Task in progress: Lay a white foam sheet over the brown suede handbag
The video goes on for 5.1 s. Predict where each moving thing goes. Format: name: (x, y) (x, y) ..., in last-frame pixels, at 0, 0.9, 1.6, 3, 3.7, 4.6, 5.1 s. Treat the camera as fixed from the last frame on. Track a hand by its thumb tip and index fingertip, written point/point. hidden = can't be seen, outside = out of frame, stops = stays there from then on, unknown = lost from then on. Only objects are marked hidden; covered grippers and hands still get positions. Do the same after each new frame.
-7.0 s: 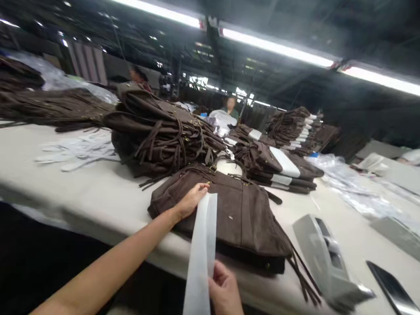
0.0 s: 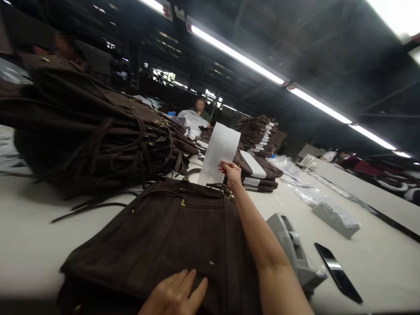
white foam sheet: (219, 156) (206, 231) (203, 241) (202, 272) (198, 249) stops
brown suede handbag: (172, 249) (188, 241) (191, 243) stops
left hand: (192, 290)/(206, 280) (192, 290)/(203, 273) (178, 303)/(188, 290) (201, 276)/(217, 251) (199, 242)/(200, 250) (197, 227)/(194, 236) (203, 224)/(200, 224)
right hand: (221, 162)/(222, 163) (213, 261)/(205, 242) (214, 275)/(196, 264) outside (210, 230)/(208, 237) (226, 216)/(221, 219) (207, 238)/(208, 237)

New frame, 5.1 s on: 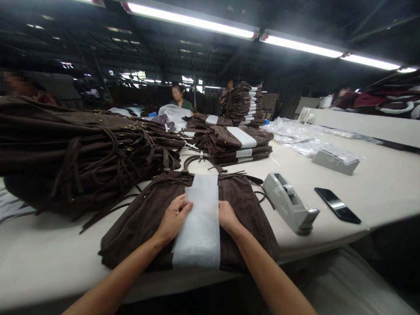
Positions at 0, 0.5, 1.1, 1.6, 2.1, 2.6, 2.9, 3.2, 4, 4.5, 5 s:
white foam sheet: (200, 223) (201, 222) (202, 217) (202, 221) (201, 219) (204, 220) (202, 220) (202, 217) (201, 220) (202, 215) (204, 210)
left hand: (194, 203)/(195, 204) (194, 201)/(194, 204) (202, 195)/(196, 203) (202, 201)/(195, 210) (195, 200)/(194, 209) (194, 200)/(195, 207) (193, 199)/(195, 207) (192, 199)/(192, 204) (208, 212)/(209, 200) (208, 217)/(214, 205) (205, 214)/(213, 208)
right hand: (204, 213)/(206, 213) (206, 223)/(206, 217) (210, 232)/(208, 220) (218, 235)/(214, 217) (219, 211)/(218, 213) (213, 203)/(217, 198) (210, 191)/(213, 191) (207, 191)/(209, 193) (211, 192)/(214, 194) (220, 195)/(220, 182) (303, 192)/(303, 203)

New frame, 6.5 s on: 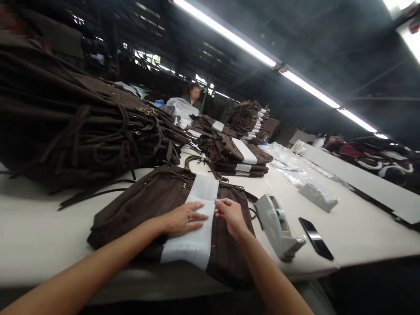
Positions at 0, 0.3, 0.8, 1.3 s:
right hand: (216, 199)/(218, 205) (210, 196)/(209, 200) (207, 199)/(207, 201) (203, 202)/(208, 205)

